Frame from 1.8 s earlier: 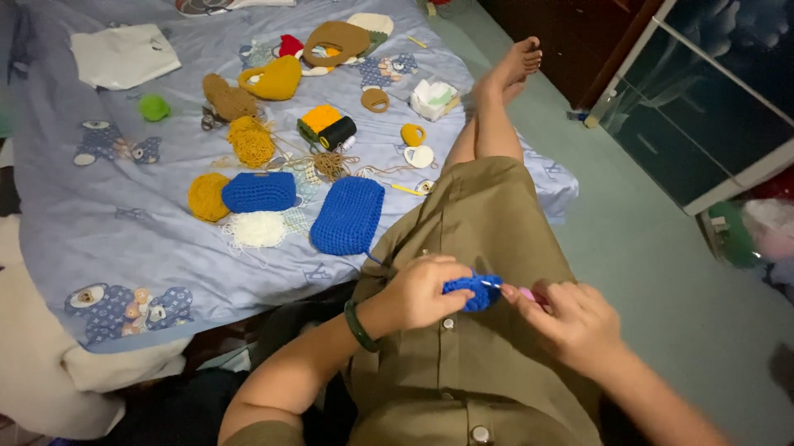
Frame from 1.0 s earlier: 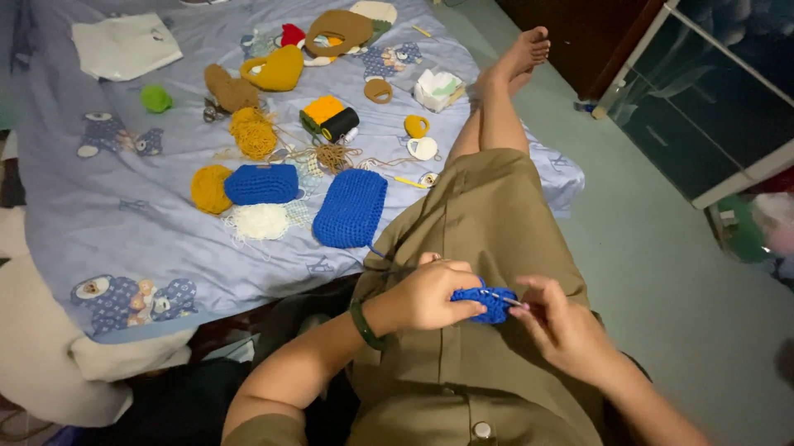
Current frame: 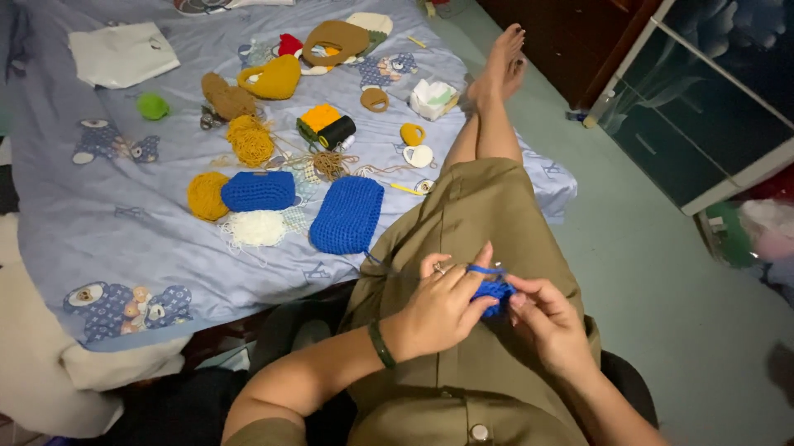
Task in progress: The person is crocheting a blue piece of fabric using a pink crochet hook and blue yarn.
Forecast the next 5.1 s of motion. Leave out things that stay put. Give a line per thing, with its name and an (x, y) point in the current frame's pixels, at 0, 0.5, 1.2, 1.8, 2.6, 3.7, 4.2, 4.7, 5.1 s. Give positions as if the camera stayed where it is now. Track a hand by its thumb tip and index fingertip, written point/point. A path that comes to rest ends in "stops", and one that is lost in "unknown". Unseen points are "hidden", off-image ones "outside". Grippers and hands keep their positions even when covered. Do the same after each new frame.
round blue crochet piece: (494, 295) (480, 316) (476, 324) (486, 322) (473, 296) (465, 299) (434, 297) (442, 286) (444, 294)
pink crochet hook: (516, 295) (512, 305) (545, 315) (498, 291) (492, 242) (456, 248) (435, 235) (432, 232) (477, 251)
left hand: (492, 297)/(494, 254) (489, 315)/(497, 255) (463, 319)/(494, 308) (490, 307)/(473, 307) (466, 255)/(464, 286) (436, 269)/(450, 280) (411, 261)/(421, 277) (417, 251)/(431, 255) (447, 311)/(433, 294)
right hand: (516, 301)/(507, 284) (524, 315)/(516, 306) (569, 316)/(548, 317) (501, 293)/(495, 292) (470, 315)/(480, 273) (476, 302)/(485, 277) (443, 302)/(442, 279) (462, 279)/(462, 266) (459, 287)/(456, 271)

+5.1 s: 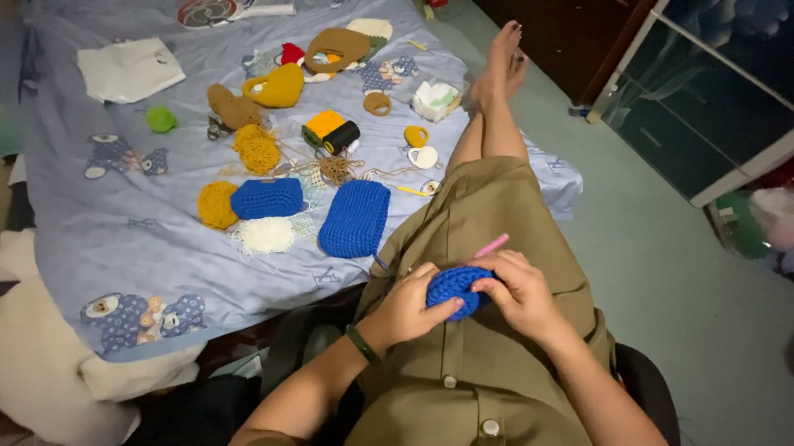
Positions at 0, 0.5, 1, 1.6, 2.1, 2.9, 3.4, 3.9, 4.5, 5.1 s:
round blue crochet piece: (458, 290) (463, 287) (461, 281) (454, 268) (453, 268) (451, 264) (442, 262) (441, 257) (441, 261) (448, 269)
pink crochet hook: (489, 247) (475, 243) (467, 233) (440, 220) (454, 215) (449, 211) (426, 211) (400, 219) (409, 218) (432, 217)
left hand: (461, 307)/(446, 291) (458, 278)/(448, 296) (445, 281)/(443, 307) (433, 272)/(438, 298) (454, 292)/(448, 303) (446, 277)/(442, 291) (444, 280)/(445, 298) (443, 273)/(452, 289) (444, 281)/(450, 299) (447, 260)/(445, 279)
right hand: (473, 282)/(469, 267) (474, 278)/(478, 261) (478, 273)/(482, 252) (477, 270)/(480, 244) (484, 260)/(478, 243) (472, 267)/(478, 259) (451, 299)/(456, 265) (452, 289)/(462, 255) (453, 276)/(468, 275) (444, 314)/(463, 256)

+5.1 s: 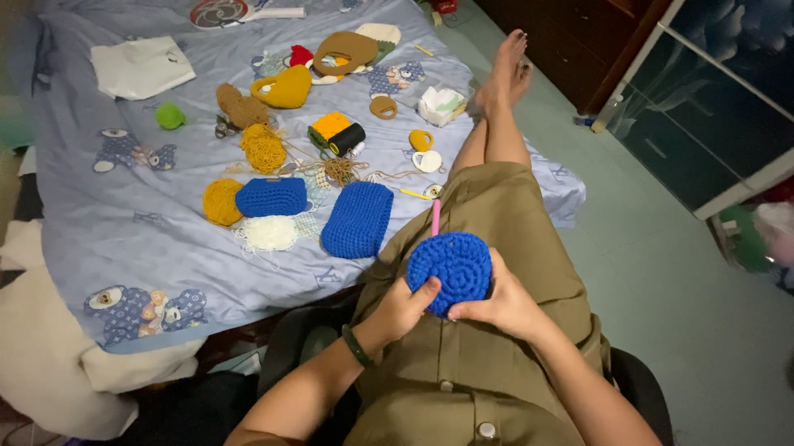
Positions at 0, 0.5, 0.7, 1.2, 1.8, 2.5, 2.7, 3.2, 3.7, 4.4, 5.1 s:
round blue crochet piece: (449, 271) (444, 262) (439, 255) (445, 258) (448, 265) (438, 290) (426, 297) (420, 327) (416, 331) (445, 328) (434, 305)
pink crochet hook: (435, 219) (421, 211) (412, 203) (400, 214) (392, 225) (438, 230) (434, 228) (469, 266) (458, 269) (483, 301) (454, 270)
left hand: (449, 262)/(446, 281) (436, 252)/(437, 281) (429, 243)/(427, 263) (435, 265)/(435, 264) (408, 252)/(421, 261) (414, 254)/(433, 258) (413, 262)/(430, 279) (444, 285)/(435, 304) (441, 292)/(434, 304) (460, 340)/(453, 342) (441, 293)/(443, 301)
right hand: (444, 316)/(465, 259) (461, 292)/(469, 261) (470, 274)/(463, 258) (497, 263)/(480, 253) (482, 251)/(468, 235) (460, 273)/(456, 266) (433, 317)/(438, 267) (429, 349)/(414, 310) (423, 338)/(426, 317) (501, 255)/(475, 271) (498, 253)/(488, 257)

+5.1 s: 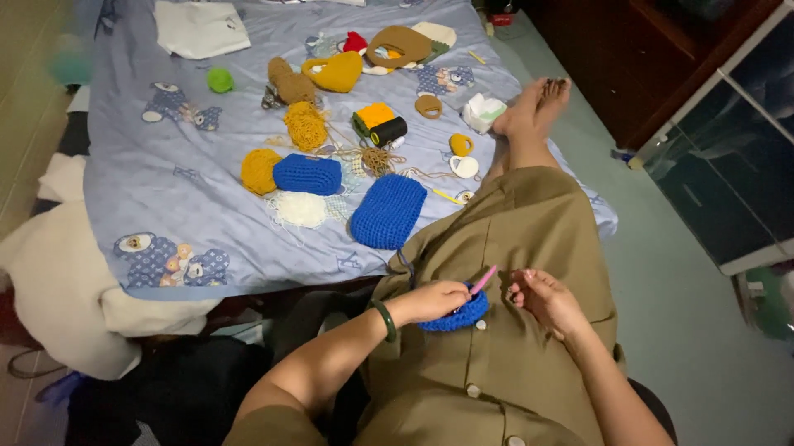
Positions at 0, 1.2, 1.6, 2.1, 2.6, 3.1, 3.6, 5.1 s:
left hand: (465, 302)/(465, 310) (468, 284)/(458, 299) (467, 281)/(458, 297) (468, 284)/(459, 298) (469, 282)/(460, 298) (468, 281)/(459, 296) (470, 280)/(463, 294) (473, 274)/(449, 291)

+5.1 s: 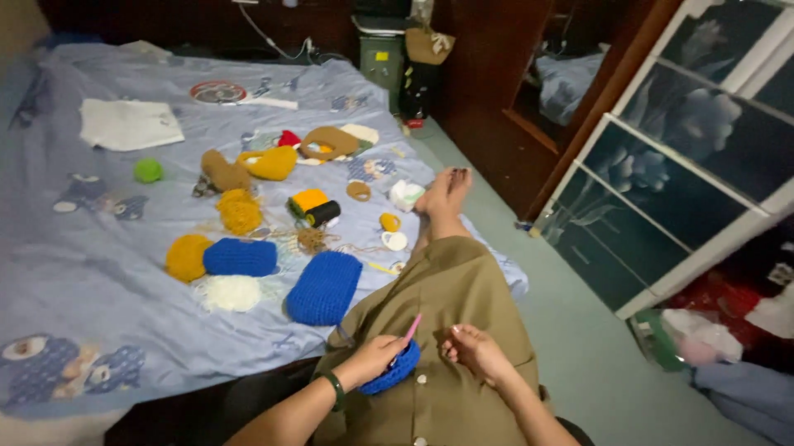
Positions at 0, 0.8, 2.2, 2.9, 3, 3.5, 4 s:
round blue crochet piece: (392, 369) (401, 358) (393, 368) (405, 365) (401, 364) (407, 360) (433, 331)
pink crochet hook: (409, 332) (410, 329) (412, 333) (421, 336) (427, 342) (439, 335) (465, 321)
left hand: (410, 336)/(390, 355) (411, 333)/(400, 351) (412, 331)/(387, 351) (408, 348)/(399, 360) (412, 351)/(407, 362) (422, 347)/(416, 342) (437, 357)/(438, 317)
right hand: (453, 329)/(449, 335) (451, 322)/(446, 332) (451, 325)/(450, 334) (452, 328)/(460, 321) (442, 341)/(450, 321) (441, 341)/(450, 349) (466, 330)/(465, 327)

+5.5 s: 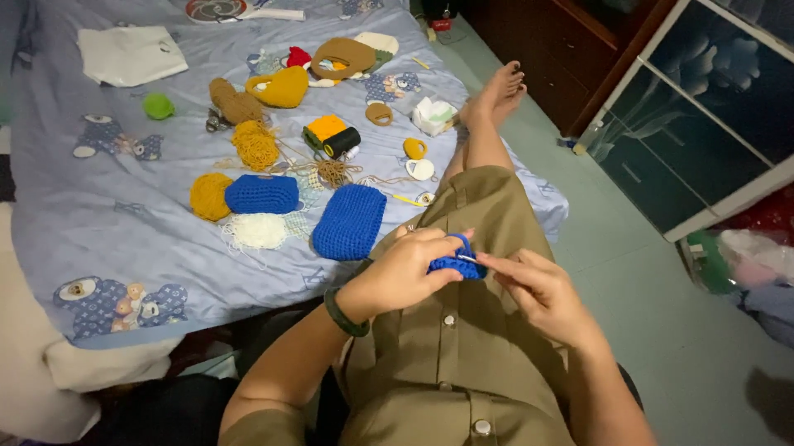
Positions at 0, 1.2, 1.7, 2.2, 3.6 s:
round blue crochet piece: (458, 264) (420, 225) (461, 237) (464, 281) (482, 274)
pink crochet hook: (484, 263) (472, 260) (469, 256) (502, 286) (500, 291)
left hand: (463, 278)/(468, 246) (455, 253)/(460, 246) (463, 251)/(454, 228) (460, 290)/(463, 279) (488, 291)/(493, 261)
right hand: (503, 277)/(486, 260) (486, 286)/(474, 271) (470, 259)/(483, 241) (517, 299)/(505, 289) (503, 296)/(502, 272)

